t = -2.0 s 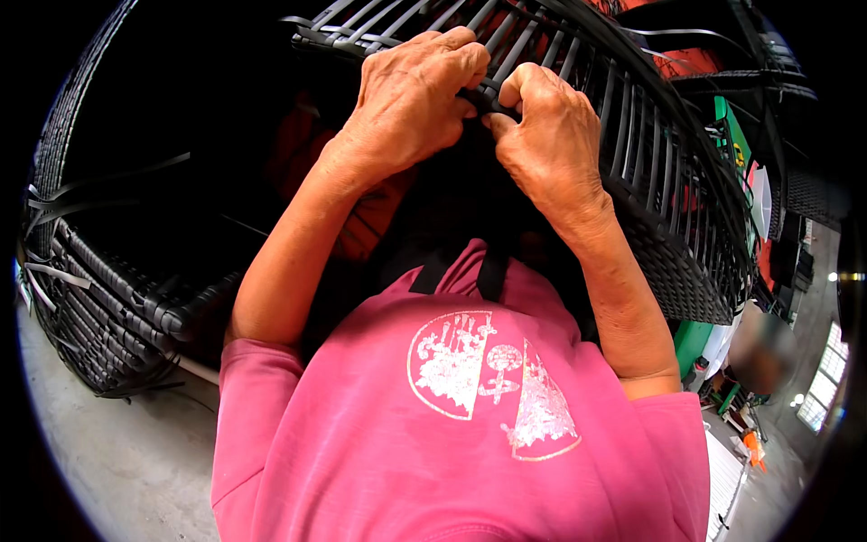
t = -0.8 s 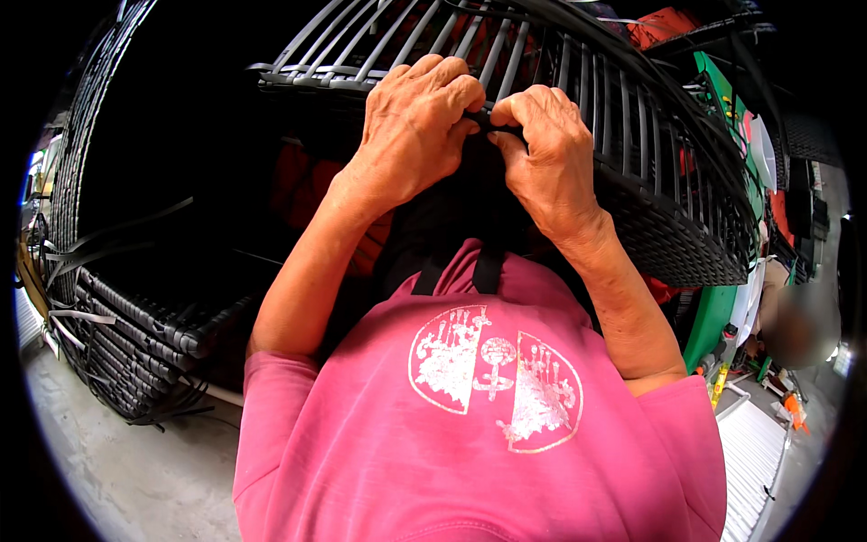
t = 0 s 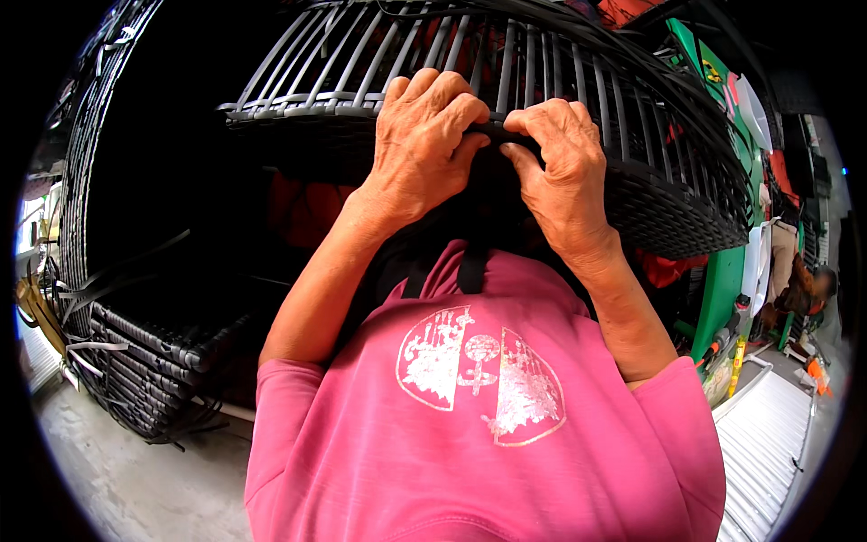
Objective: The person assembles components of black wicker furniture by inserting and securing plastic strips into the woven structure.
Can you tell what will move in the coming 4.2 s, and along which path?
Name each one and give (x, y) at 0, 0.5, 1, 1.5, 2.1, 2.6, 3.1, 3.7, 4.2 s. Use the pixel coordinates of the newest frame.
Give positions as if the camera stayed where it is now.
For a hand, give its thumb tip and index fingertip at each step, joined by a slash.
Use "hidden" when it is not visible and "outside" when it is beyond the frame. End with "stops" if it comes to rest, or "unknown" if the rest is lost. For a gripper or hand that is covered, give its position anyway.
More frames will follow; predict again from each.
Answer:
black wicker furniture frame: (508, 106) (508, 118) (540, 124) (563, 113) (574, 121) (576, 132) (600, 129) (600, 123) (605, 120)
left hand: (475, 139)/(480, 117) (483, 153)/(487, 136) (480, 151)/(482, 128) (559, 160)/(572, 144) (567, 165)/(583, 151) (563, 168)/(585, 158) (557, 155)/(577, 152) (546, 159)/(573, 153) (605, 178)/(624, 160)
right hand: (512, 149)/(508, 126) (522, 152)/(513, 140) (583, 166)/(598, 143) (586, 169)/(607, 150) (600, 172)/(607, 156) (604, 179)/(602, 170) (583, 169)/(581, 155) (567, 165)/(577, 158) (673, 204)/(684, 193)

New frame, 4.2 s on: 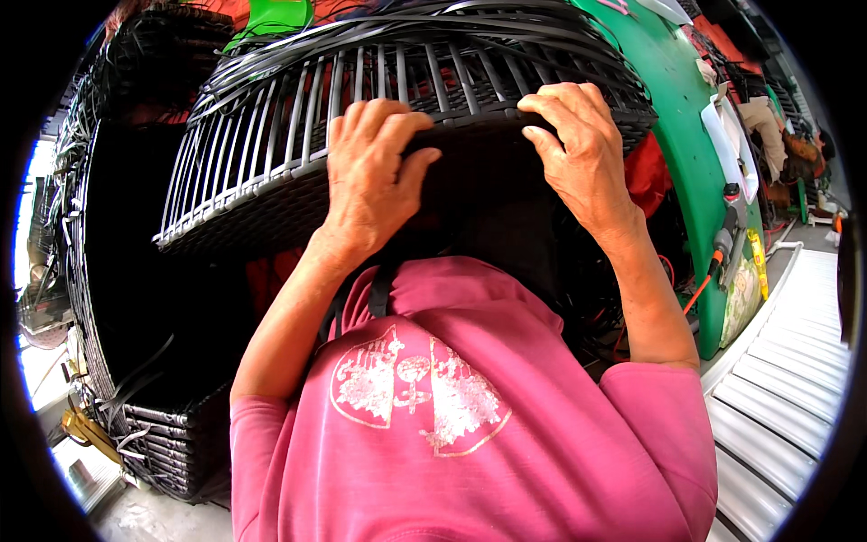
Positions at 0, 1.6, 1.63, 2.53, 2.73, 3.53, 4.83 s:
black wicker furniture frame: (386, 102) (449, 98) (452, 97) (405, 125) (394, 131) (403, 113) (398, 133)
left hand: (427, 151)/(426, 124) (474, 138)/(477, 119) (478, 138)/(482, 119) (558, 141)/(566, 117) (559, 148)/(569, 120) (409, 154)/(399, 129) (444, 150)/(440, 147)
right hand: (534, 129)/(529, 110) (594, 117)/(618, 92) (595, 122)/(616, 97) (591, 133)/(590, 114) (589, 129)/(589, 111) (492, 140)/(489, 112) (476, 142)/(474, 134)

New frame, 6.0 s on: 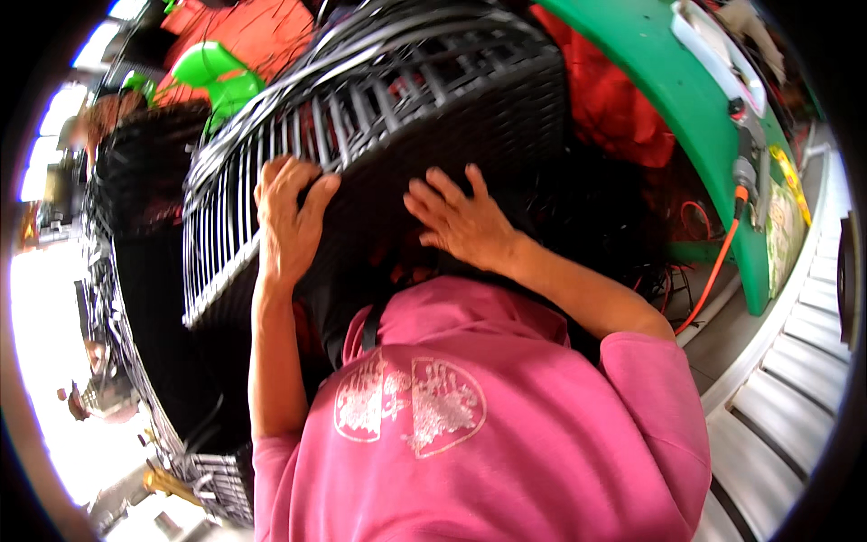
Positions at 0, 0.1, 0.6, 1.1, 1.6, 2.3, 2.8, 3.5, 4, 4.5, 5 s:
black wicker furniture frame: (366, 149) (372, 146) (388, 113) (370, 130) (344, 137) (320, 163) (327, 163) (302, 180) (289, 198) (269, 209) (262, 217)
left hand: (335, 178)/(322, 179) (333, 181)/(319, 174) (503, 99)/(502, 79) (506, 98)/(500, 85) (410, 122)/(397, 97) (409, 150)/(404, 111) (383, 172)/(361, 145) (329, 211)/(315, 184) (289, 244)/(276, 219) (265, 270)/(241, 245) (269, 262)/(247, 250)
right hand: (423, 239)/(406, 199) (451, 245)/(438, 202) (556, 95)/(551, 72) (552, 93)/(542, 78) (516, 93)/(496, 58) (501, 105)/(490, 85) (434, 148)/(410, 122) (381, 180)/(356, 154) (335, 212)/(304, 192) (304, 236)/(268, 215) (295, 240)/(264, 236)

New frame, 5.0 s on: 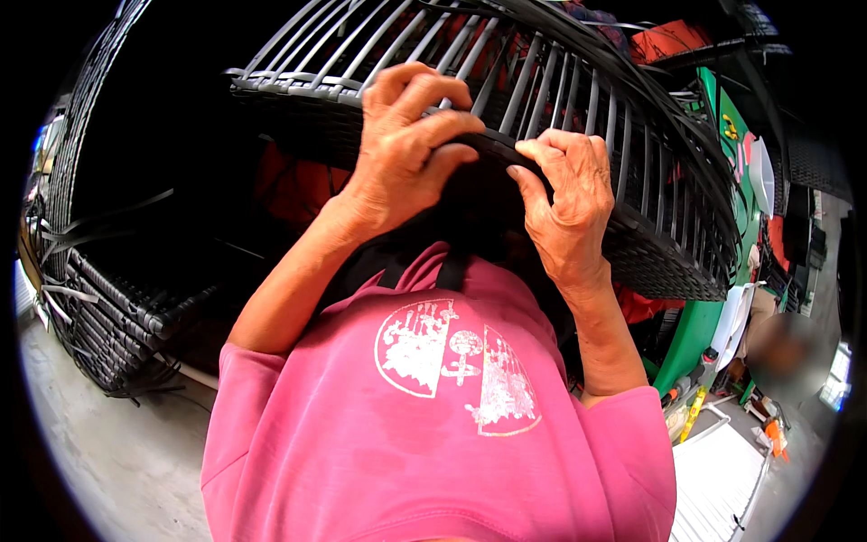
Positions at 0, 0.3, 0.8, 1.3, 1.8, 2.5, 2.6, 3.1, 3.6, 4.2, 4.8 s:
black wicker furniture frame: (535, 129) (519, 120) (510, 124) (522, 114) (498, 112) (471, 96) (478, 97) (441, 92) (452, 90) (494, 86) (513, 102)
black plastic strip: hidden hidden hidden hidden hidden hidden hidden (239, 67) (251, 66) (266, 66) (264, 74)
left hand: (463, 151)/(477, 122) (485, 164)/(488, 134) (481, 161)/(489, 144) (397, 125)/(400, 78) (366, 118)/(358, 76) (310, 105)/(281, 56) (305, 100)/(287, 58) (231, 80)/(250, 91) (233, 65)/(248, 66) (277, 62)/(275, 80) (247, 76)/(245, 80)
right hand: (516, 173)/(522, 147) (514, 169)/(521, 153) (512, 171)/(515, 152) (464, 153)/(474, 107) (449, 146)/(447, 101) (355, 112)/(346, 58) (340, 107)/(335, 59) (307, 100)/(296, 53) (296, 95)/(288, 66) (301, 81)/(287, 66) (276, 86)/(266, 59)

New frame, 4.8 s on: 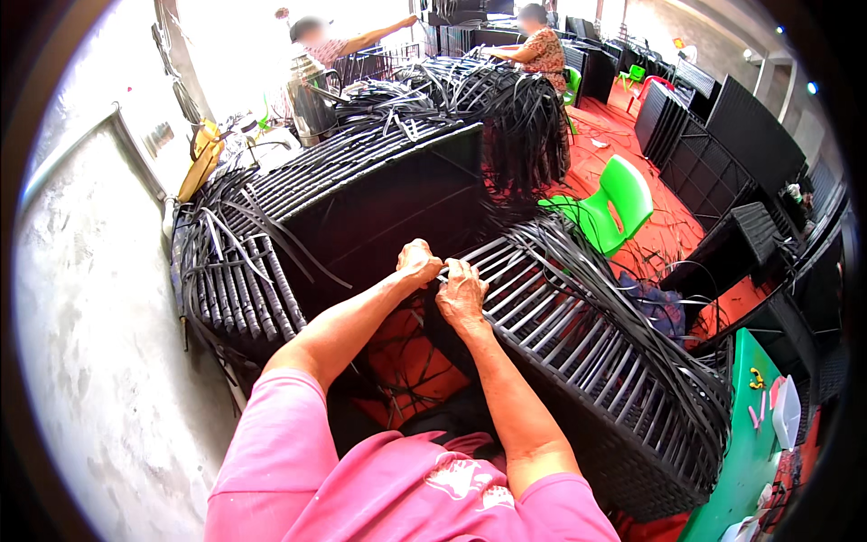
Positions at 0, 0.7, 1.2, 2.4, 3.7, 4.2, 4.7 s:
black wicker furniture frame: (576, 359) (572, 367) (576, 358) (536, 329) (490, 323) (481, 322) (479, 326)
black plastic strip: (440, 268) (423, 267) (427, 278) (437, 259) (435, 261) (439, 266) (448, 301)
left hand: (431, 262)/(428, 263) (420, 268)/(417, 268) (419, 273)/(419, 277) (436, 274)/(441, 267) (411, 253)/(435, 273) (415, 259)/(436, 269) (431, 292)/(447, 272)
right hand: (445, 282)/(448, 261) (441, 286)/(444, 279) (439, 292)/(442, 286) (451, 290)/(457, 272) (448, 288)/(444, 274) (452, 294)/(446, 265) (466, 343)/(469, 285)

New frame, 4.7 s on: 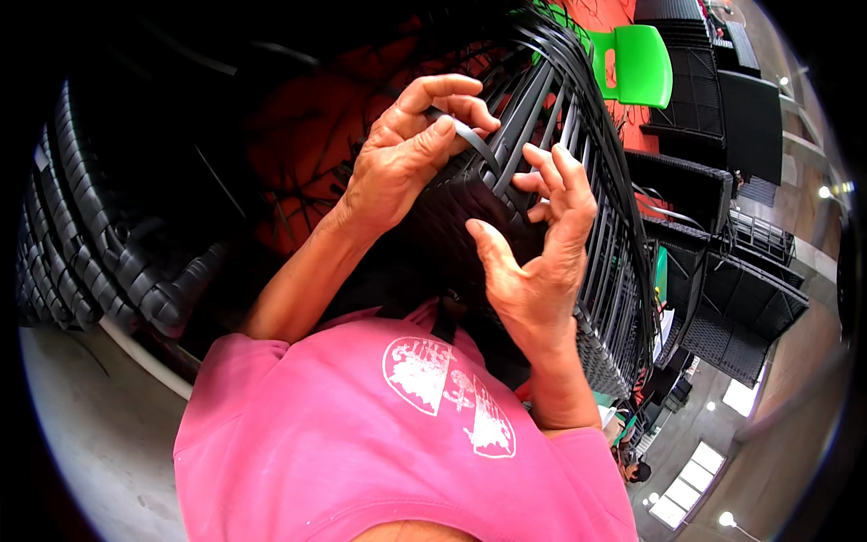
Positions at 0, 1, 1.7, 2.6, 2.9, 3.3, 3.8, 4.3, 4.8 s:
black wicker furniture frame: (535, 224) (519, 223) (516, 237) (544, 243) (532, 242) (516, 239) (506, 245) (516, 232) (522, 233)
black plastic strip: (467, 135) (514, 37) (390, 108) (253, 152) (241, 154) (314, 144) (392, 106) (662, 119) (547, 148)
left hand: (442, 111)/(476, 75) (448, 173)/(427, 108) (471, 186)/(460, 159) (450, 158)/(443, 173) (445, 166)/(434, 175) (456, 164)/(451, 168) (452, 180)/(458, 163) (469, 178)/(484, 170) (491, 177)/(498, 164)
right hand: (480, 221)/(548, 145) (516, 68)/(480, 78) (392, 99)/(386, 128) (465, 206)/(496, 154) (452, 213)/(484, 164) (514, 159)/(519, 141) (393, 113)/(392, 106) unknown

